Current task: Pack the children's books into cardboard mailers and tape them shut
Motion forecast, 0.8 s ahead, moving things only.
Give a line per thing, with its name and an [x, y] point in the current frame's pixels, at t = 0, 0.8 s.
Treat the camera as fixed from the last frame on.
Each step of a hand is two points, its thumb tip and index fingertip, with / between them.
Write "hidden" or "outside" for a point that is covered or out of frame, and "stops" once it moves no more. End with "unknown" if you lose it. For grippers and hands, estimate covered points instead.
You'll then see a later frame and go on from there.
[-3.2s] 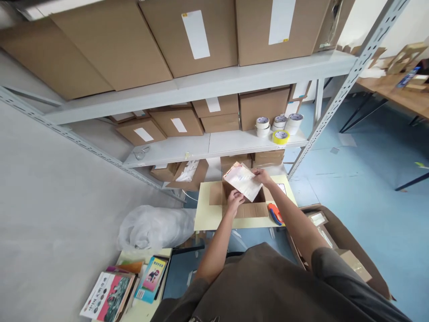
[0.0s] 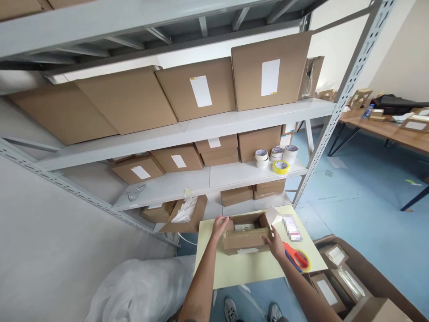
left hand: [226, 217]/[227, 223] [229, 234]/[227, 227]

